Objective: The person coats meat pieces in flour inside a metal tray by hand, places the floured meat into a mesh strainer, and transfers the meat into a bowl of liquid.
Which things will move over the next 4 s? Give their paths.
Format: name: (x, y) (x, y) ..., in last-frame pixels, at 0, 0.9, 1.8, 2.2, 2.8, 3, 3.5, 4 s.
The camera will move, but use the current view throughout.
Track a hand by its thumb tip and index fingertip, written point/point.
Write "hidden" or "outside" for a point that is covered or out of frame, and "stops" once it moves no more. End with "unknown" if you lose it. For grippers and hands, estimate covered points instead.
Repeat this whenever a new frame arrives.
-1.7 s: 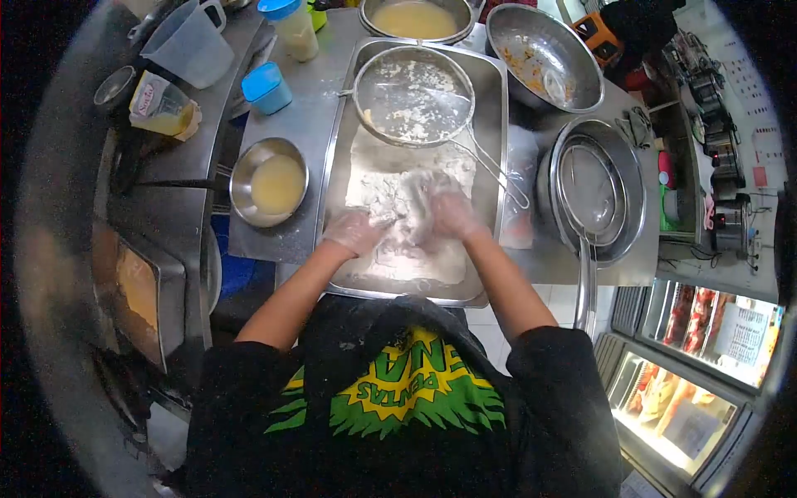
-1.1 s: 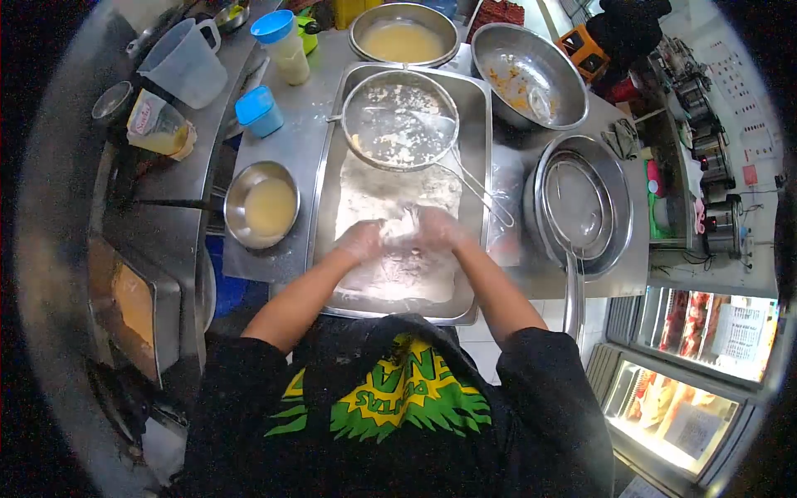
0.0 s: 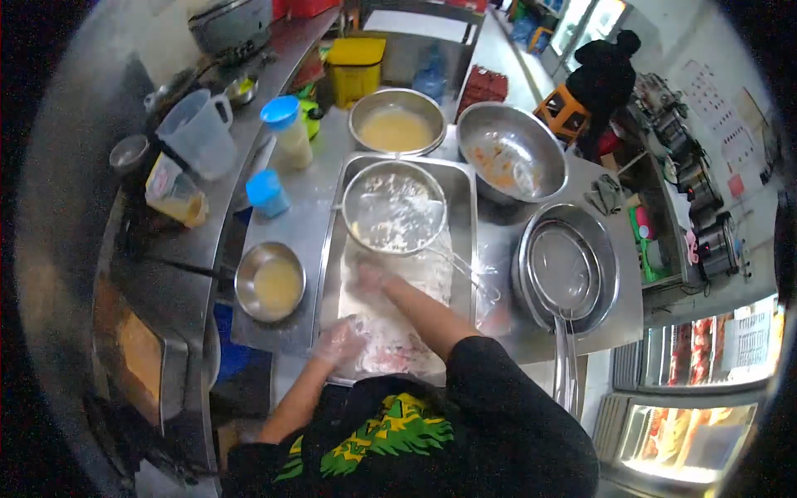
flour-coated meat pieces: (386, 336) (394, 327) (397, 332) (387, 323) (382, 323) (396, 313) (384, 330) (393, 334)
left hand: (365, 336)/(361, 320) (383, 345)/(372, 326) (381, 355)/(378, 350) (366, 334)/(357, 311) (367, 332)/(371, 308) (365, 326)/(375, 308) (375, 342)/(360, 323) (371, 356)/(364, 329)
right hand: (356, 279)/(364, 273) (412, 328)/(409, 310) (406, 353)/(417, 342) (400, 338)/(411, 313) (387, 345)/(392, 326) (402, 326)/(402, 311) (356, 296)/(356, 289) (411, 316)/(408, 307)

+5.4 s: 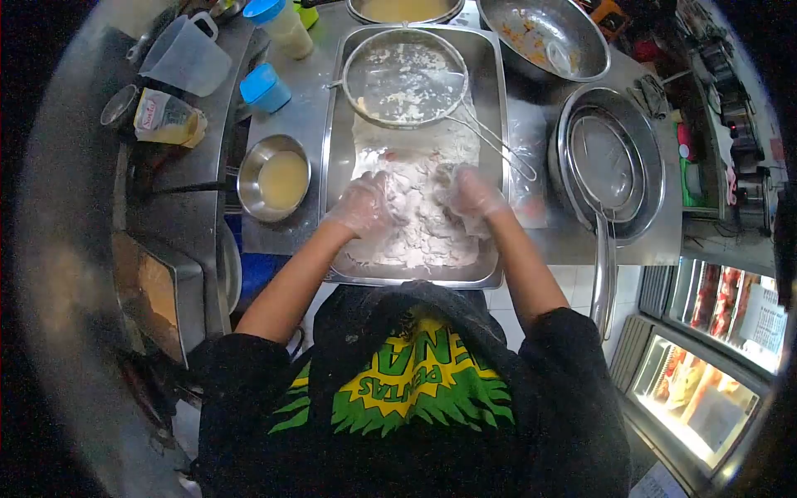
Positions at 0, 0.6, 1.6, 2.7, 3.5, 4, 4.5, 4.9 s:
flour-coated meat pieces: (415, 205) (413, 216) (416, 220) (405, 171) (421, 63) (407, 80) stops
left hand: (394, 221)/(380, 181) (394, 230)/(397, 190) (395, 240)/(390, 214) (386, 190)/(380, 171) (428, 60)/(433, 47) (408, 57)/(410, 42) (384, 57)/(386, 46) (360, 73)/(365, 52)
right hand: (443, 195)/(451, 180) (431, 215)/(429, 203) (419, 42)/(411, 37) (448, 107)/(450, 102) (433, 199)/(435, 195) (429, 210)/(431, 202) (425, 191)/(432, 182) (376, 182)/(383, 159)

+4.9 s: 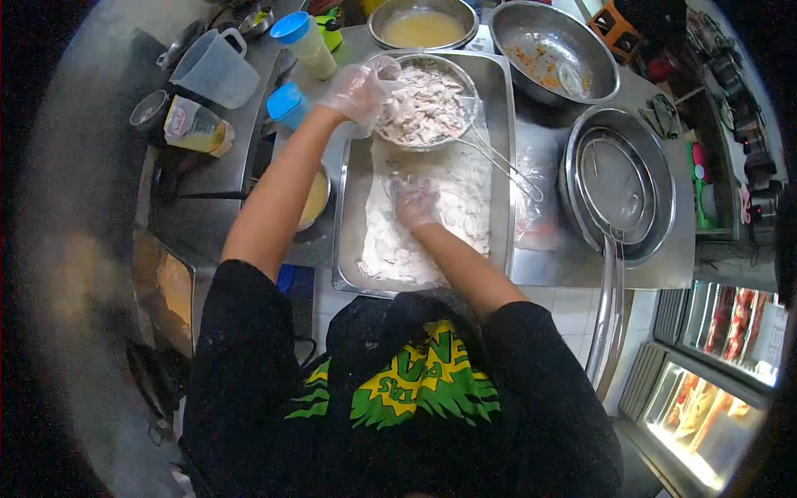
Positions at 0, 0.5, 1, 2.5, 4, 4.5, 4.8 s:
left hand: (378, 97)/(382, 77) (367, 172)/(365, 165) (394, 223)/(391, 206) (398, 238)/(392, 221) (394, 232)/(395, 214) (394, 247)/(397, 227) (394, 253)/(399, 231)
right hand: (391, 201)/(400, 180) (423, 204)/(424, 197) (447, 192)/(449, 189) (452, 67)/(445, 73) (455, 202)/(458, 184) (461, 206)/(470, 187) (465, 198)/(467, 184)

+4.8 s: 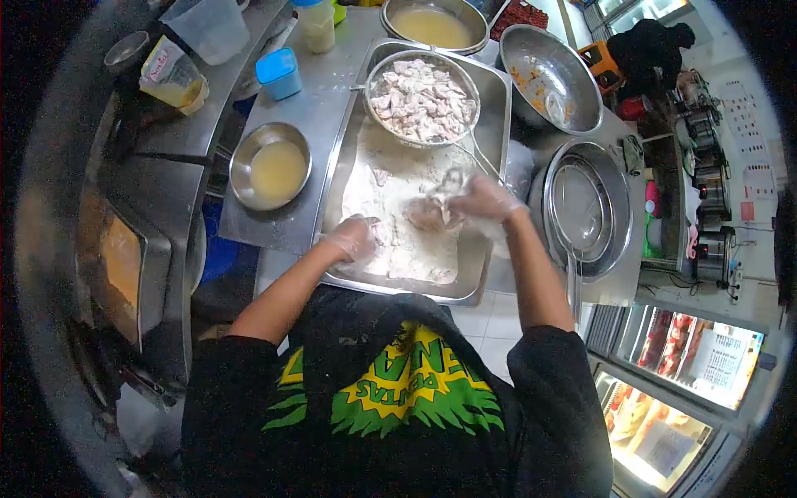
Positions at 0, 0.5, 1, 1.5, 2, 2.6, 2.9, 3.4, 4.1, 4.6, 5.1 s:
flour-coated meat pieces: (421, 100) (428, 167) (420, 84) (421, 100) (383, 149) (409, 121) (436, 85) (420, 100) stops
left hand: (371, 245)/(376, 224) (374, 249)/(377, 227) (374, 250)/(374, 236) (374, 249)/(375, 232) (393, 172)/(403, 160) (417, 149)/(419, 136) (457, 92)/(459, 80) (420, 94)/(431, 81) (469, 89)/(465, 72) (435, 128)/(427, 120) (376, 197)/(372, 188)
right hand: (456, 202)/(458, 188) (438, 163)/(435, 150) (423, 48)/(431, 45) (416, 60)/(424, 58) (457, 115)/(458, 114) (469, 186)/(467, 184) (460, 202)/(459, 202) (462, 210)/(462, 206) (462, 212)/(462, 214) (415, 221)/(425, 190) (416, 205)/(410, 199)

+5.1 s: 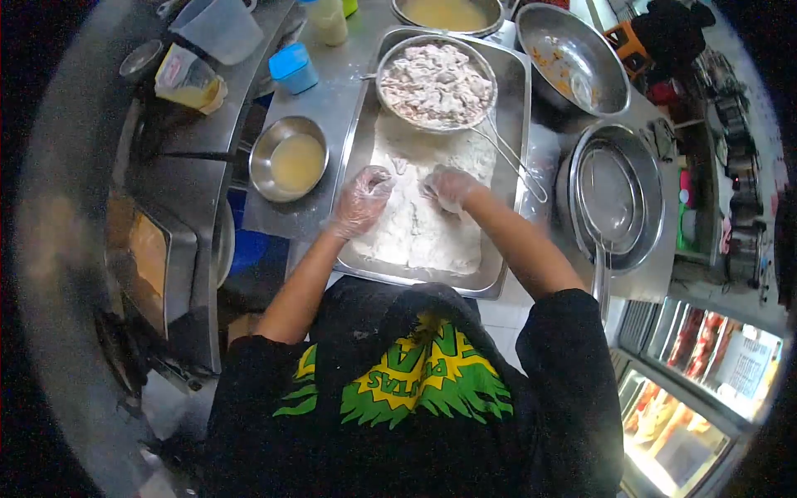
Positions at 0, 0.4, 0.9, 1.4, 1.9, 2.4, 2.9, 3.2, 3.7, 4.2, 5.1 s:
left hand: (390, 185)/(386, 176) (388, 187)/(387, 178) (389, 189)/(389, 179) (388, 191)/(388, 181) (391, 190)/(390, 182) (389, 193)/(391, 184) (386, 194)/(388, 184) (389, 195)/(393, 186) (390, 202)/(393, 193) (385, 200)/(384, 189) (395, 171)/(413, 175)
right hand: (436, 192)/(431, 187) (402, 184)/(406, 171) (442, 205)/(438, 196) (438, 194)/(442, 179) (442, 188)/(451, 177) (430, 106)/(432, 97) (408, 32)/(409, 37) (427, 35)/(423, 35) (481, 68)/(483, 70) (416, 222)/(414, 211) (422, 200)/(425, 172)

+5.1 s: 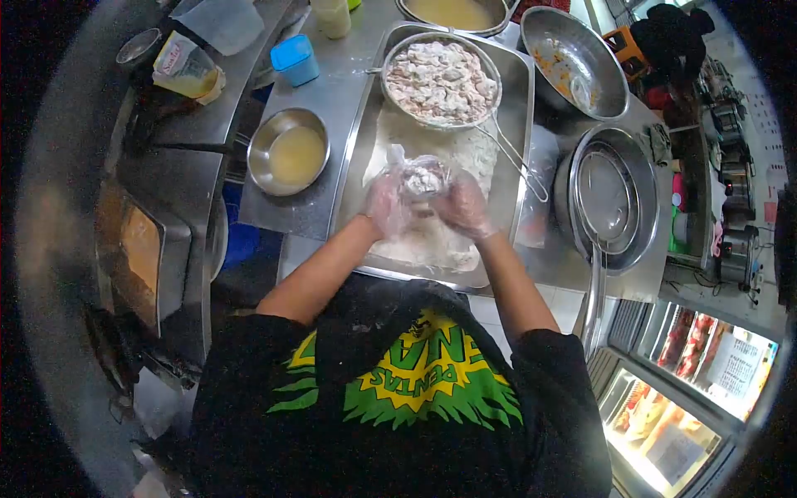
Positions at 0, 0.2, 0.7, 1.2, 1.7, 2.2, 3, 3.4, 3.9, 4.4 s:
left hand: (401, 167)/(418, 171) (417, 188)/(424, 175) (409, 170)/(416, 152) (386, 191)/(393, 183) (402, 219)/(411, 203) (423, 252)/(440, 222) (436, 216)/(430, 169) (398, 215)/(396, 180) (394, 218)/(396, 190) (397, 220)/(399, 194)
right hand: (427, 196)/(431, 169) (419, 198)/(421, 169) (434, 180)/(425, 179) (448, 196)/(444, 188) (448, 162)/(452, 153) (466, 186)/(466, 181) (431, 187)/(429, 183) (446, 197)/(442, 189) (458, 200)/(453, 189) (461, 80)/(454, 72)

